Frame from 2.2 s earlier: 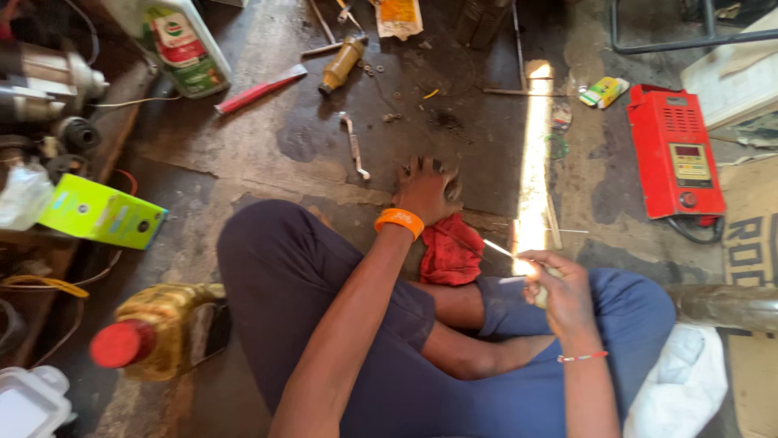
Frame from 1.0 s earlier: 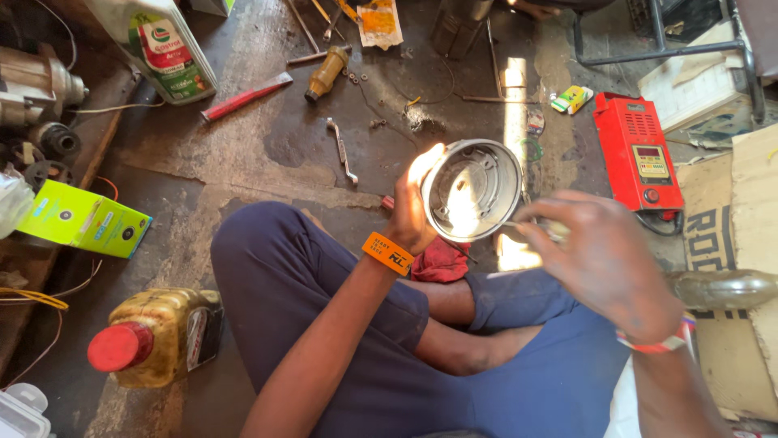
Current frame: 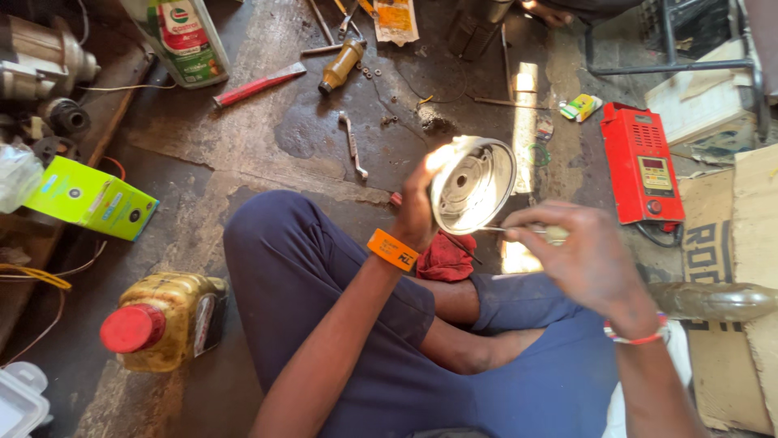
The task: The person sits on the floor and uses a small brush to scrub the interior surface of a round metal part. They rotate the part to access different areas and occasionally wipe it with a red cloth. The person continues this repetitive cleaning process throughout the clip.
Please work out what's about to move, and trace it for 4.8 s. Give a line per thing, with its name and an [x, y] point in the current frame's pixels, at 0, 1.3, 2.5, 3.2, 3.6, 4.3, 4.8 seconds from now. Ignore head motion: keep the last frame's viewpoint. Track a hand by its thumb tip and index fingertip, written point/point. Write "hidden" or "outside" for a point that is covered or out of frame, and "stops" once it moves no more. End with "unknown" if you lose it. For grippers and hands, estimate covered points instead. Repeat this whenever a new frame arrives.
small screwdriver-like tool with pale handle: [537, 232] [556, 227] [540, 209] [552, 221] [537, 228] [509, 223] [496, 220]
left hand: [437, 158]/[461, 143] [443, 150]/[468, 158] [441, 147]/[465, 155] [450, 158]/[475, 163] [445, 154]/[471, 160] [421, 153]/[442, 153] [422, 146]/[443, 146]
right hand: [512, 236]/[512, 224] [540, 226]/[541, 217] [528, 209]/[530, 203] [529, 227]/[526, 231] [515, 229]/[519, 220] [496, 220]/[493, 214] [479, 220]/[479, 215]

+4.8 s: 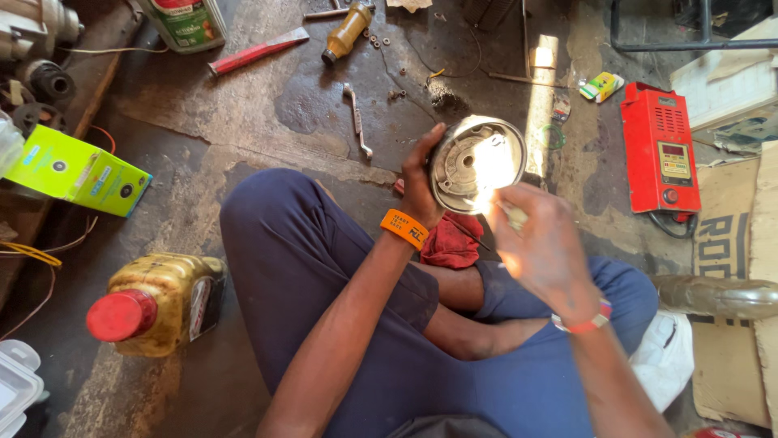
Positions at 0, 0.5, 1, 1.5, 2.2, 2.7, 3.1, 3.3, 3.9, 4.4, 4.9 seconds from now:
small screwdriver-like tool with pale handle: [511, 212] [522, 211] [521, 217] [505, 215] [494, 205] [506, 200] [513, 177] [514, 186] [509, 196] [510, 179] [502, 176]
left hand: [432, 129]/[454, 130] [430, 126]/[450, 127] [427, 130]/[450, 128] [434, 130]/[460, 128] [431, 129]/[454, 127] [428, 129]/[455, 124] [438, 131]/[470, 130] [443, 130]/[474, 130] [430, 133]/[472, 130] [442, 127]/[482, 127] [440, 130]/[471, 133]
right hand: [492, 211]/[492, 206] [508, 206]/[509, 196] [498, 219]/[496, 211] [492, 210]/[487, 196] [477, 237]/[477, 197] [493, 197]/[491, 185] [501, 174]/[501, 166] [498, 178]/[499, 172] [493, 191]/[487, 188] [498, 172]/[496, 161] [490, 165]/[485, 150]

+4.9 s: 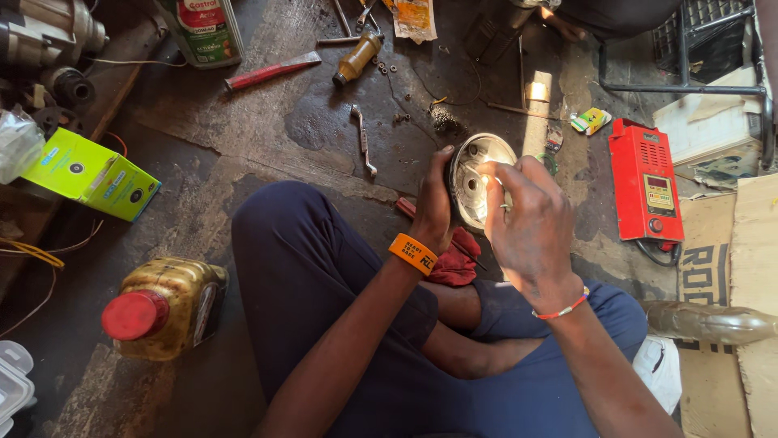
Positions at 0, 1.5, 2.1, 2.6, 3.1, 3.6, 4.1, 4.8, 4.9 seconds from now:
round metal cover: [481, 181] [518, 235] [526, 250] [512, 217] [507, 218] [505, 221] [509, 223] [509, 230] [507, 236]
small screwdriver-like tool with pale handle: [504, 195] [597, 195] [579, 206] [605, 225] [580, 217] [571, 212] [598, 226] [565, 241] [566, 246]
left hand: [444, 150]/[473, 155] [484, 178]/[511, 191] [519, 260]/[520, 219] [467, 176]/[504, 183] [465, 179]/[498, 185] [476, 188]/[496, 186] [469, 184]/[497, 183] [482, 178]/[519, 197] [484, 183]/[517, 202]
right hand: [493, 184]/[489, 169] [566, 199]/[566, 189] [558, 206]/[559, 199] [577, 216]/[575, 208] [559, 211]/[558, 200] [552, 200]/[551, 194] [573, 214]/[566, 209] [544, 228]/[540, 220] [540, 238]/[533, 229]

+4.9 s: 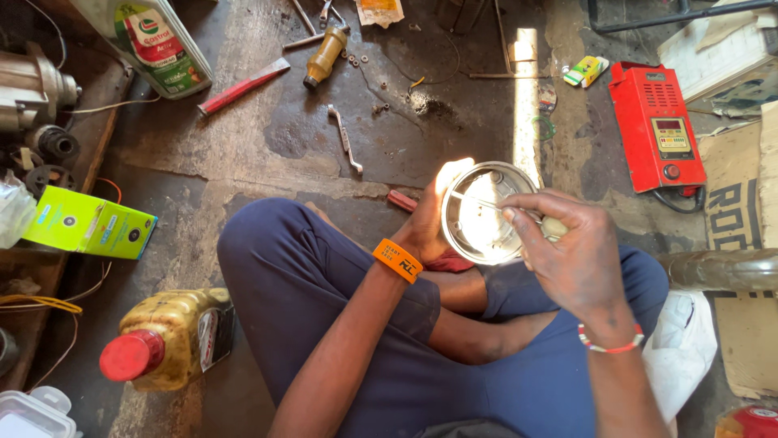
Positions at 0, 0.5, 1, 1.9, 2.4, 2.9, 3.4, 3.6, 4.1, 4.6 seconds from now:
round metal cover: [490, 213] [480, 212] [481, 208] [462, 199] [456, 184] [455, 182] [449, 174] [442, 174] [457, 185] [459, 185]
small screwdriver-like tool with pale handle: [537, 220] [522, 249] [552, 233] [527, 227] [537, 241] [530, 207] [523, 197] [521, 222] [529, 201] [526, 220]
left hand: [457, 163]/[495, 176] [466, 176]/[485, 179] [465, 173]/[487, 176] [450, 159]/[473, 171] [434, 144]/[463, 156] [424, 142]/[459, 149] [410, 140]/[442, 137] [408, 137]/[440, 137] [452, 155]/[467, 159] [435, 150]/[463, 157]
right hand: [509, 216]/[503, 208] [508, 253]/[497, 240] [543, 230]/[537, 226] [525, 224]/[520, 214] [523, 238]/[520, 232] [524, 198]/[522, 190] [514, 193]/[512, 184] [510, 209]/[510, 203] [511, 196]/[512, 195] [516, 211]/[517, 209]

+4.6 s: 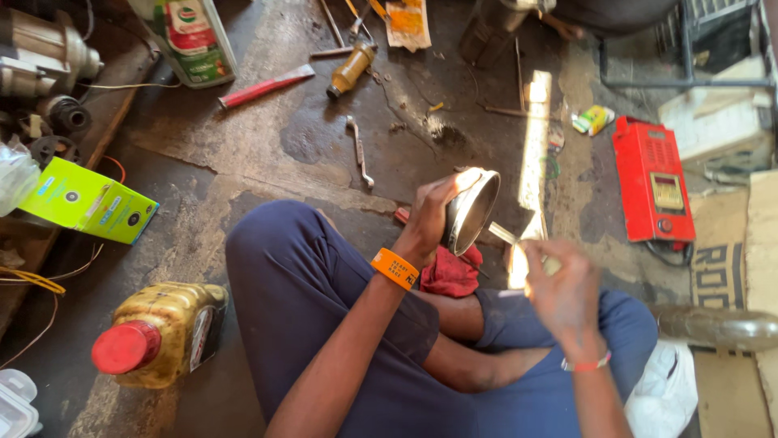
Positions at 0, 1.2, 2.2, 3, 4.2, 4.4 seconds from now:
small screwdriver-like tool with pale handle: [535, 253] [522, 276] [514, 283] [531, 265] [513, 270] [511, 277]
right hand: [526, 243]/[526, 242] [510, 271]/[499, 266] [502, 279]/[489, 275] [511, 258]/[512, 252] [500, 266]/[495, 263] [493, 267]/[489, 267]

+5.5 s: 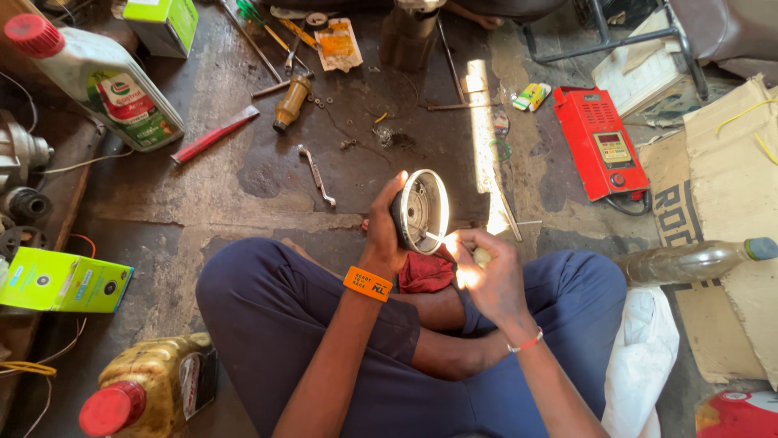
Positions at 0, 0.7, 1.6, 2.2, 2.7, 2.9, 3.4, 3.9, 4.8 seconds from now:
round metal cover: [421, 212] [420, 208] [430, 217] [429, 218] [426, 214] [438, 224] [455, 229] [460, 232] [430, 214]
small screwdriver-like tool with pale handle: [468, 249] [467, 247] [468, 241] [466, 244] [535, 243] [537, 248] [526, 251] [491, 249] [477, 226]
left hand: [399, 176]/[423, 180] [398, 172]/[420, 179] [411, 180]/[438, 189] [409, 184]/[430, 186] [391, 175]/[431, 181] [400, 178]/[445, 186] [414, 185]/[452, 192] [428, 188]/[457, 192] [398, 190]/[420, 180]
right hand: [455, 249]/[452, 245] [454, 244]/[450, 240] [458, 238]/[455, 229] [457, 241]/[452, 237] [518, 241]/[512, 240] [517, 246]/[509, 236] [503, 246]/[502, 234] [481, 244]/[473, 230] [459, 228]/[452, 221]

